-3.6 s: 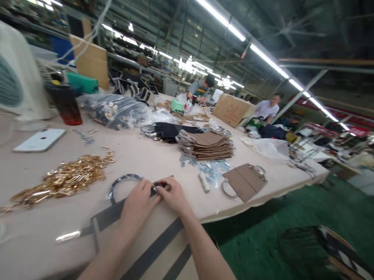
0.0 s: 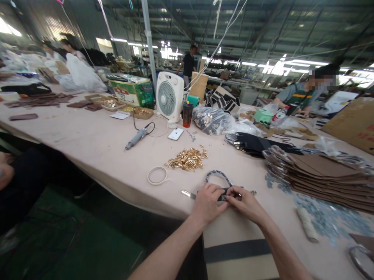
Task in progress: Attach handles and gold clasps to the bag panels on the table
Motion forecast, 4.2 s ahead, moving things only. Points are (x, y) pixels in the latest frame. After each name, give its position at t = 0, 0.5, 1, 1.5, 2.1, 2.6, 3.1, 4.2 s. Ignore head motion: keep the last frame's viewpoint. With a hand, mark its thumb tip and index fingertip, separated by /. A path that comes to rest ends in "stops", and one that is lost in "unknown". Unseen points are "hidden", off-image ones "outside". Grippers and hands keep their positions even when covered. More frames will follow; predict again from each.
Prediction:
striped beige and black bag panel: (234, 245) (236, 246) (236, 244) (231, 242) (230, 242) (229, 242) (238, 239) (242, 248)
left hand: (229, 202)/(227, 194) (229, 204)/(227, 193) (229, 204)/(227, 193) (222, 198)/(224, 195) unknown

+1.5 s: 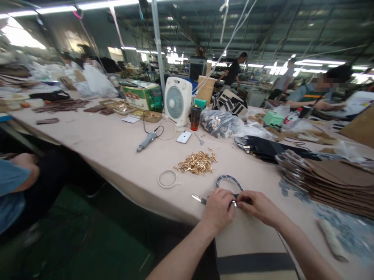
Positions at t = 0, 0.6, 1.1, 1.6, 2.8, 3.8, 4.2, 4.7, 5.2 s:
striped beige and black bag panel: (248, 253) (247, 252) (246, 252) (256, 250) (261, 260) (257, 259) (250, 258) (247, 259) (245, 256)
narrow metal backing plate: hidden hidden hidden hidden hidden (363, 260) (231, 200) (218, 201) (218, 201)

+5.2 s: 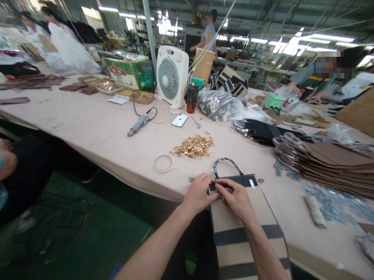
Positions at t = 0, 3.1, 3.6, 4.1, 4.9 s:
striped beige and black bag panel: (238, 232) hidden hidden (245, 213) (245, 227)
hand tool with tape-wrapped handle: (316, 211) hidden hidden (275, 185) (257, 173)

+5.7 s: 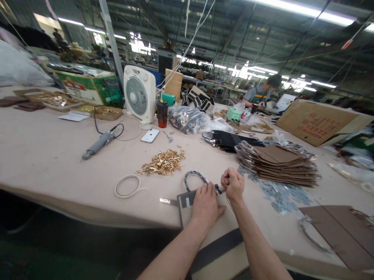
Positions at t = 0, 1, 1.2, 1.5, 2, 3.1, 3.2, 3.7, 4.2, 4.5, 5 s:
striped beige and black bag panel: (217, 241) (213, 242) (212, 242) (214, 247) (213, 249) (216, 245) (215, 244) stops
hand tool with tape-wrapped handle: (226, 184) (231, 202) (232, 205) (234, 205) (235, 207) (217, 198) (217, 198) (211, 191) (216, 190) (210, 188) (208, 188)

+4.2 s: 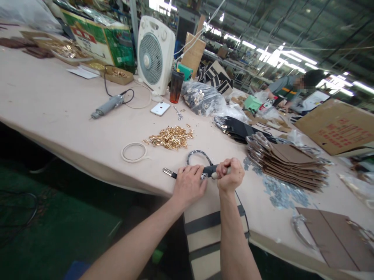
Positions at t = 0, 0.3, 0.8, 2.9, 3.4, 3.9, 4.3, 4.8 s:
striped beige and black bag panel: (212, 218) (211, 219) (210, 218) (210, 220) (211, 220) (212, 219) (210, 219) (212, 227)
hand tool with tape-wrapped handle: (222, 173) (216, 170) (214, 170) (209, 174) (213, 165) (209, 171) (212, 173) (228, 202)
left hand: (207, 181)/(206, 169) (206, 180)/(206, 169) (205, 178)/(206, 169) (206, 185)/(204, 171) (209, 186)/(204, 171) (208, 186)/(204, 172) (209, 189)/(206, 171) (194, 188)/(193, 167)
right hand: (233, 160)/(226, 167) (222, 158)/(216, 166) (216, 159)/(211, 169) (212, 167)/(209, 178) (216, 151)/(212, 161) (213, 159)/(210, 171) (214, 166)/(212, 178) (236, 193)/(227, 198)

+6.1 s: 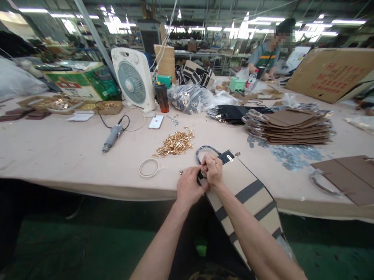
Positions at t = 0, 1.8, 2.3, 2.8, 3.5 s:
hand tool with tape-wrapped handle: (207, 166) (229, 179) hidden hidden (270, 161)
right hand: (208, 155)/(205, 166) (242, 163)/(233, 173) unknown

